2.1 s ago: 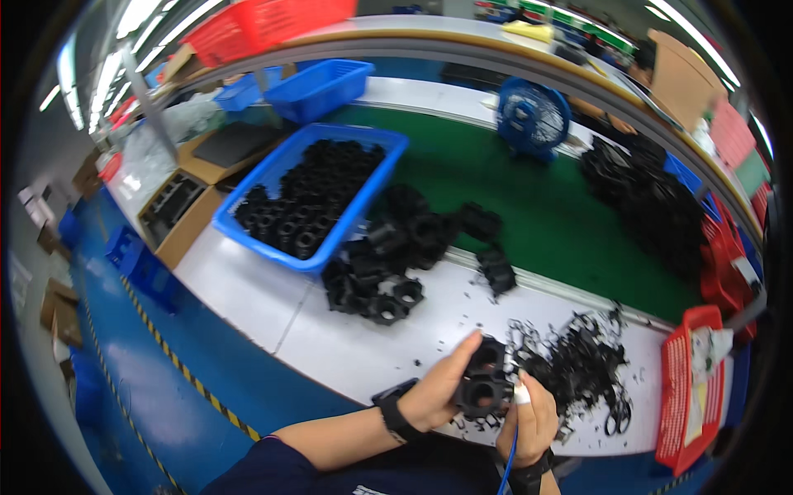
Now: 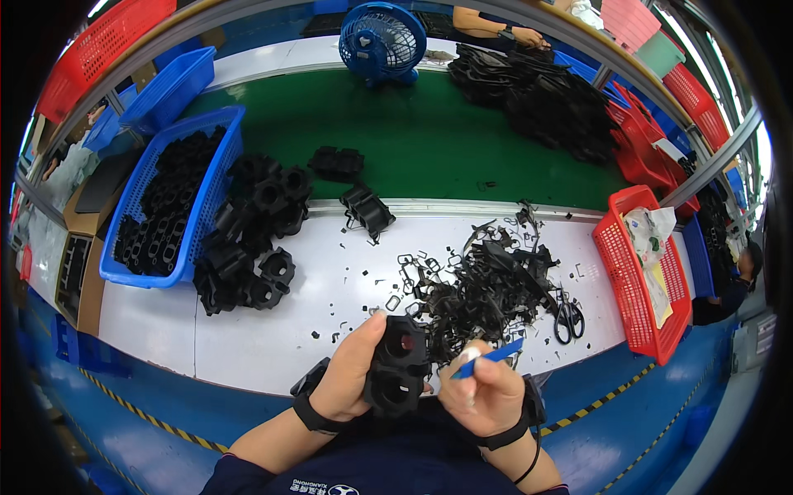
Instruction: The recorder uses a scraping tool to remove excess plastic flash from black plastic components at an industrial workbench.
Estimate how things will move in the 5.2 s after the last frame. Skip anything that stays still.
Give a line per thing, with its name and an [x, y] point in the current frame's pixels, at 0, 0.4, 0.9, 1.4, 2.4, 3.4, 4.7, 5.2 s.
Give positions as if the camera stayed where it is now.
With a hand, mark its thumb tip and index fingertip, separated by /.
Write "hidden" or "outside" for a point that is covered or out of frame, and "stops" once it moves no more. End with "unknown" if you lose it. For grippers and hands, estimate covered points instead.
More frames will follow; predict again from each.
black plastic two-hole component: [398, 365] [400, 366] [405, 371] [399, 368] [401, 365] [313, 321] [148, 168] [138, 173]
blue scraping tool: [488, 359] [508, 392] [503, 401] [489, 356] [535, 363] [520, 322] [542, 289] [532, 280]
left hand: [379, 315]/[407, 331] [383, 328]/[401, 325] [396, 335]/[403, 326] [374, 316]/[404, 328] [377, 314]/[405, 323] [271, 280]/[326, 287] [154, 178]/[150, 157] [130, 163]/[133, 161]
right hand: [474, 363]/[462, 368] [451, 380]/[450, 372] [443, 377]/[449, 374] [458, 358]/[449, 360] [501, 344]/[480, 325] [504, 314]/[473, 320] [509, 310]/[490, 323] [501, 302]/[480, 315]

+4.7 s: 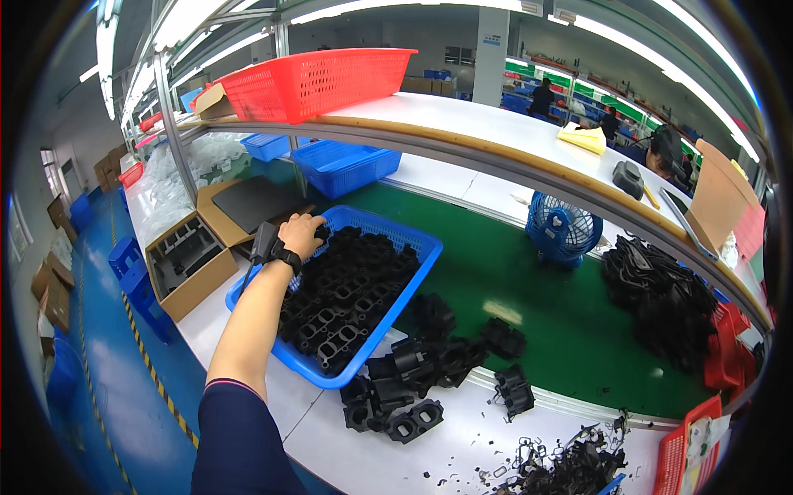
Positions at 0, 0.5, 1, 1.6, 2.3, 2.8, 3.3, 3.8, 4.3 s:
black plastic two-hole component: [317, 231] [305, 229] [313, 242] [310, 240] [309, 244] [308, 252] hidden hidden hidden
blue scraping tool: [611, 485] [608, 478] [599, 482] [595, 484] [595, 482] [595, 484] [597, 484] [566, 440] [567, 417]
black plastic two-hole component: [514, 390] [514, 390] [514, 390] [514, 390] [514, 390] [514, 390] [514, 390] [514, 390] [532, 409]
left hand: [318, 244]/[323, 222] [302, 215]/[304, 214] [319, 242]/[307, 236] [315, 250]/[307, 231] [306, 249]/[303, 237] [297, 266]/[306, 252] [283, 267]/[289, 267] [477, 427]/[487, 409] [493, 455]/[486, 421]
right hand: outside [578, 489]/[558, 494] [574, 490]/outside [569, 492]/outside [568, 490]/outside [570, 489]/outside [575, 487]/outside [541, 453]/[537, 454] [526, 439]/[539, 429]

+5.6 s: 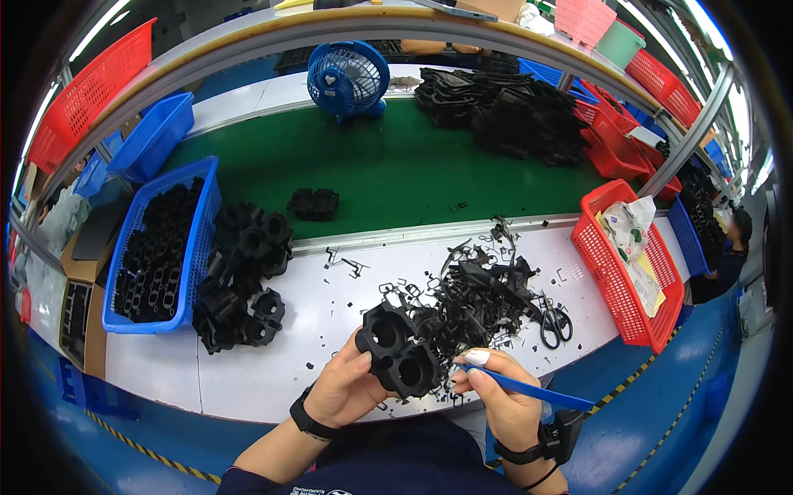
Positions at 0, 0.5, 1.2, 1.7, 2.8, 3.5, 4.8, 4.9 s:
blue scraping tool: [525, 389] [520, 389] [510, 408] [493, 418] [508, 384] [487, 415] [456, 447] [462, 448]
black plastic two-hole component: [398, 350] [391, 349] [396, 375] [384, 371] [388, 382] [374, 351] [388, 359] [389, 358]
left hand: [369, 356]/[394, 323] [355, 342]/[393, 329] [388, 401]/[395, 362] [370, 391]/[386, 370] [375, 383]/[395, 364] [357, 342]/[389, 316] [379, 337]/[407, 346] [380, 338]/[407, 346]
right hand: [475, 375]/[466, 359] [471, 376]/[461, 359] [449, 399]/[447, 379] [432, 407]/[433, 391] [482, 340]/[484, 328] [441, 394]/[441, 377] [423, 390]/[409, 382] [424, 389]/[409, 382]

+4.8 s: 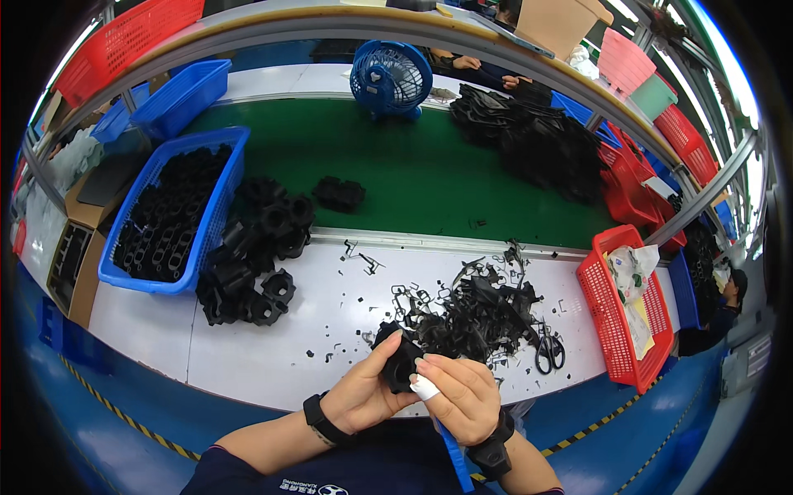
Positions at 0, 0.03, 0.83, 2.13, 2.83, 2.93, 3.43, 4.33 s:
blue scraping tool: [454, 450] [460, 451] [487, 413] [494, 434] [514, 406] [514, 411] [497, 422] [506, 401]
black plastic two-hole component: [400, 356] [401, 356] [410, 355] [413, 369] [403, 344] [398, 343] [388, 345] [395, 355]
left hand: [389, 335]/[415, 347] [390, 336]/[415, 348] [399, 337]/[424, 347] [399, 338]/[428, 352] [404, 348]/[419, 329] [407, 356]/[408, 319] [405, 363]/[390, 313] [411, 380]/[393, 309]
right hand: [427, 391]/[418, 381] [429, 390]/[419, 381] [442, 375]/[445, 359] [491, 356]/[490, 338] [468, 380]/[470, 364] [466, 386]/[470, 369] [442, 397]/[450, 385] [441, 392]/[443, 387]

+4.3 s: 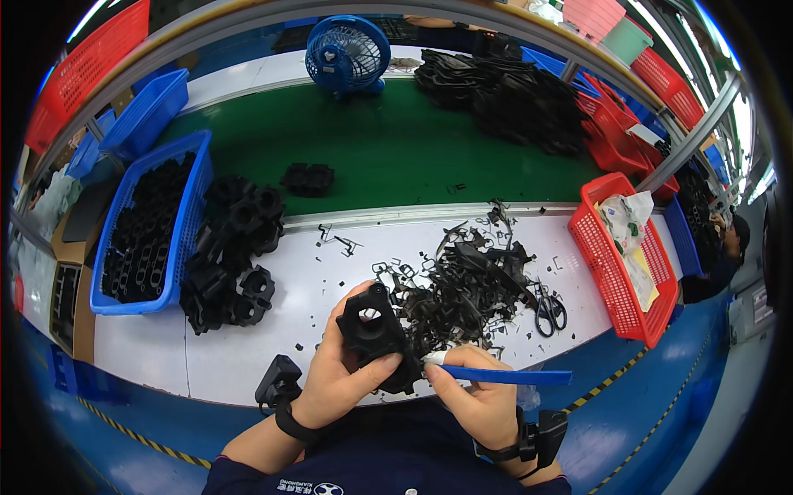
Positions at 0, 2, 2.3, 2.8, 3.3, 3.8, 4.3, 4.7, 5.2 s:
blue scraping tool: [503, 376] [515, 383] [502, 390] [487, 374] [502, 372] [489, 400] [493, 409] [490, 410] [487, 405]
black plastic two-hole component: [378, 339] [386, 350] [390, 349] [408, 345] [382, 338] [390, 355] [392, 355] [394, 352] [398, 352]
left hand: [397, 363]/[370, 290] [385, 375]/[393, 303] [395, 375]/[399, 307] [409, 356]/[405, 308] [390, 358]/[388, 295] [397, 379]/[393, 308] [402, 381]/[395, 306] [402, 377]/[394, 304] [404, 381]/[390, 300]
right hand: [432, 373]/[434, 367] [448, 371]/[450, 358] [436, 374]/[440, 364] [452, 365]/[445, 353] [452, 360]/[445, 346] [430, 377]/[436, 368] stops

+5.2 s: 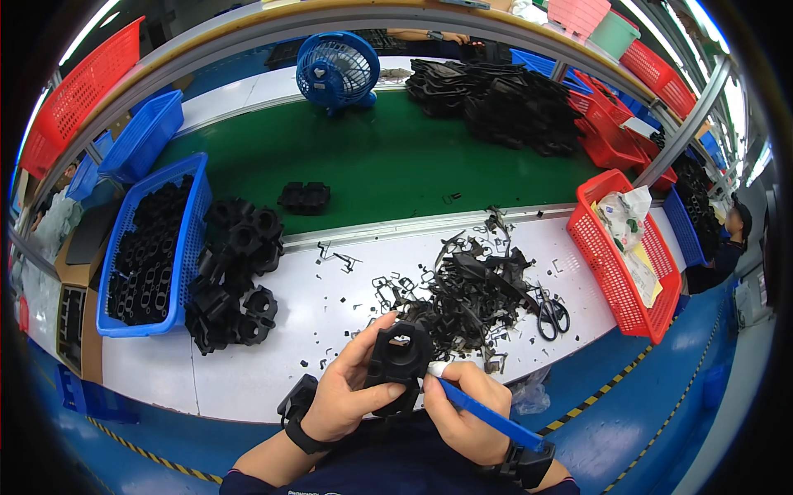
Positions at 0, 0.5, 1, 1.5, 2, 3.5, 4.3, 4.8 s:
blue scraping tool: [488, 415] [484, 365] [520, 358] [525, 368] [513, 394] [529, 374] [539, 353] [514, 388]
black plastic two-hole component: [398, 366] [392, 361] [396, 363] [393, 372] [397, 378] [392, 378] [402, 350] [404, 373]
left hand: [405, 394]/[388, 316] [393, 386]/[397, 329] [384, 380]/[406, 328] [395, 396]/[399, 329] [400, 404]/[402, 337] [384, 401]/[400, 336] [395, 380]/[380, 323] [397, 386]/[398, 339]
right hand: [429, 384]/[439, 377] [448, 363]/[441, 360] [493, 346]/[469, 333] [481, 355]/[465, 339] [452, 366]/[457, 357] [480, 351]/[474, 335] [508, 335]/[494, 313] [466, 354]/[462, 330]

